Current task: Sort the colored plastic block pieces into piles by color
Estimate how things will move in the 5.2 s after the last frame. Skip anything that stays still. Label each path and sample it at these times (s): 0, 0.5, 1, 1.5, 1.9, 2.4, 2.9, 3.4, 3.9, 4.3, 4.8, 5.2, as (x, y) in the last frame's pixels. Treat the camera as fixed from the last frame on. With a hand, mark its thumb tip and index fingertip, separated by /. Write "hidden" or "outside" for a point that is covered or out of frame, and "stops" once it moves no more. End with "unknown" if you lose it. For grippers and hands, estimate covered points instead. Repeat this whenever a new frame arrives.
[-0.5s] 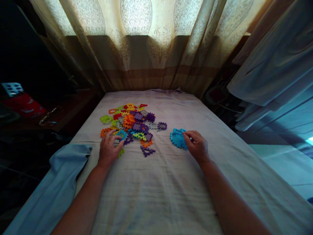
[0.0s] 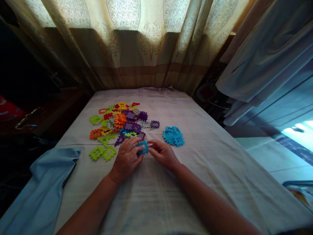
blue square block with cutouts: (142, 148) (174, 132) (174, 134) (174, 134) (174, 134) (174, 134) (174, 134) (174, 134) hidden hidden hidden hidden
blue perforated block: hidden (123, 132) (125, 132) (131, 134) (130, 134) (161, 134) (163, 136) stops
blue toothed block: hidden hidden hidden hidden hidden (133, 134) (133, 134) (133, 134) (166, 131) stops
left hand: (140, 153)/(141, 150) (129, 144)/(129, 139) (142, 144)/(139, 134) (130, 141)/(130, 136) (128, 138)/(125, 130) (162, 140)/(158, 133) (141, 135)/(142, 134) (134, 137)/(134, 137) (165, 134)/(165, 133) (166, 133)/(165, 131) (125, 135)/(124, 133) (127, 134)/(126, 136)
right hand: (148, 149)/(145, 144) (178, 129)/(177, 127) (182, 130)/(180, 129) (181, 131)/(178, 130) (186, 130)/(182, 128) (187, 130)/(183, 129) (185, 130)/(181, 129) stops

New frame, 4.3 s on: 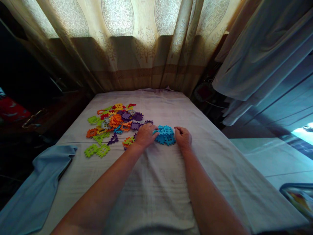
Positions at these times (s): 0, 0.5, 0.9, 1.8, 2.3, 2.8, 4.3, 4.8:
blue open frame block: (118, 131) (119, 132) (121, 135) (160, 133) (160, 132) (160, 132) (158, 130) (165, 120)
left hand: (157, 132)/(157, 130) (119, 134)/(118, 132) (119, 133)/(119, 135) (154, 135)/(155, 134) (117, 131)/(117, 130) (115, 131)/(112, 131) (136, 143)/(139, 140) (122, 139)/(125, 137)
right hand: (176, 129)/(173, 128) (175, 130)/(173, 129) (175, 130)/(173, 129) (175, 130)/(173, 129) (174, 131)/(172, 130) (174, 131)/(172, 130) (149, 144)/(150, 133) (163, 124)/(162, 121)

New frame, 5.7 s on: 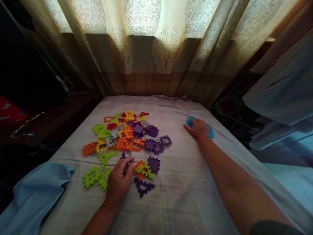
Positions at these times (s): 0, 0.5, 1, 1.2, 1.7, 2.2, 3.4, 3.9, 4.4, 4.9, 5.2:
purple square frame block: (166, 140) (166, 140) (166, 140) (165, 140) (171, 139) (178, 140) hidden hidden hidden hidden hidden
solid purple square block: (150, 145) (150, 145) (150, 145) (150, 145) (150, 145) (150, 145) (180, 142) stops
purple block with cutout: (157, 148) (157, 148) (157, 148) (157, 148) (157, 148) (157, 148) (157, 148) (157, 151) (186, 139) (185, 142) (187, 144)
solid purple square block: (153, 164) (153, 164) (153, 164) (146, 163) (146, 161) stops
purple triangle frame block: (144, 187) (144, 187) (148, 186) hidden hidden hidden (134, 182) stops
left hand: (132, 164)/(134, 159) (132, 163)/(135, 160) (153, 187)/(157, 171) (146, 177)/(149, 167) (141, 172)/(144, 160) (138, 170)/(143, 158) (131, 164)/(137, 159) (130, 164)/(136, 158) (131, 164)/(135, 158) (127, 163)/(133, 157) (124, 163)/(129, 157)
right hand: (185, 124)/(190, 121) (185, 123)/(187, 118) (169, 148)/(165, 139) (170, 148)/(166, 139) (170, 144)/(169, 142) (179, 143)/(178, 139) (185, 138)/(184, 135) (156, 157)/(159, 150) (189, 137)/(185, 136) (183, 138)/(181, 139) (146, 165)/(149, 155)

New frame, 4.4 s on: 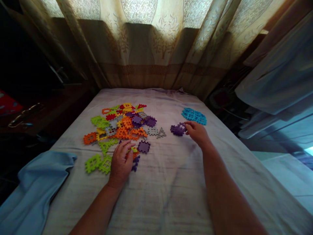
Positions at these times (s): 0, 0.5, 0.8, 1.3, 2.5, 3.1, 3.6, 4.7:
solid purple square block: (144, 147) (144, 147) (144, 146) (160, 132) (177, 129) (177, 129) hidden hidden
purple triangle frame block: (135, 163) (135, 163) (135, 163) (135, 163) (131, 165) (131, 167) (150, 143) hidden
left hand: (130, 150)/(135, 145) (127, 149)/(132, 144) (124, 148)/(129, 143) (123, 147)/(127, 142) (116, 146)/(117, 139) (116, 145)/(118, 139) (116, 146)/(118, 140) (114, 145)/(116, 140)
right hand: (184, 125)/(180, 126) (179, 127)/(177, 128) (145, 151)/(147, 142) (164, 131)/(161, 131) (138, 171)/(135, 158) (136, 173)/(133, 160) (153, 138)/(155, 143) (164, 133)/(163, 136)

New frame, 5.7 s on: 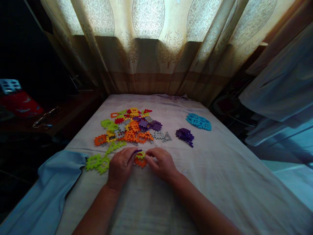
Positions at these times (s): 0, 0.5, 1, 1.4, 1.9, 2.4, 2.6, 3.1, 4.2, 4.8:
purple perforated triangle block: (137, 151) (147, 155) (194, 135) (196, 139) stops
solid purple square block: (156, 126) (156, 126) (156, 126) (156, 126) (156, 126) (156, 126) (156, 126) (156, 126) (197, 130) hidden
solid purple square block: hidden hidden (144, 124) (144, 124) (144, 124) (147, 127) (145, 141) (138, 153) stops
orange triangle block: hidden hidden (150, 137) (150, 137) (150, 137) (150, 137) (154, 154) (154, 158) stops
left hand: (136, 154)/(137, 149) (144, 158)/(146, 151) (147, 162)/(148, 154) (139, 156)/(143, 153) (138, 128)/(136, 122) (149, 131)/(145, 123) (147, 146)/(146, 135) (131, 154)/(131, 151) stops
right hand: (145, 157)/(145, 157) (148, 158)/(149, 163) (196, 134)/(196, 134) (202, 139)/(202, 140) (202, 139)/(199, 142) (201, 139)/(198, 142) (201, 139)/(198, 142) (171, 133)/(169, 129) (198, 131)/(198, 129) (166, 128)/(165, 124)

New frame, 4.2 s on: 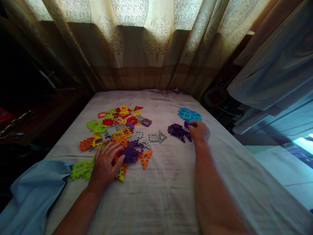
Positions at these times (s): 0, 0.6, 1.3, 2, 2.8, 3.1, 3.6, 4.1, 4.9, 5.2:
purple window block: (146, 122) (146, 122) (151, 121) (178, 128) (176, 129) hidden hidden hidden hidden hidden
solid purple square block: (129, 155) (129, 155) (129, 155) (129, 155) (128, 154) (145, 139) (191, 130) hidden hidden hidden
purple toothed block: hidden hidden hidden hidden hidden hidden (136, 146) (136, 146) (140, 137) (170, 131)
right hand: (190, 126)/(190, 124) (157, 125)/(156, 122) (152, 125)/(154, 121) (178, 129)/(180, 127) (130, 160)/(129, 150) (148, 144)/(146, 136) (187, 129)/(191, 127) (169, 130)/(170, 127) (139, 140)/(139, 141) (170, 130)/(168, 127)

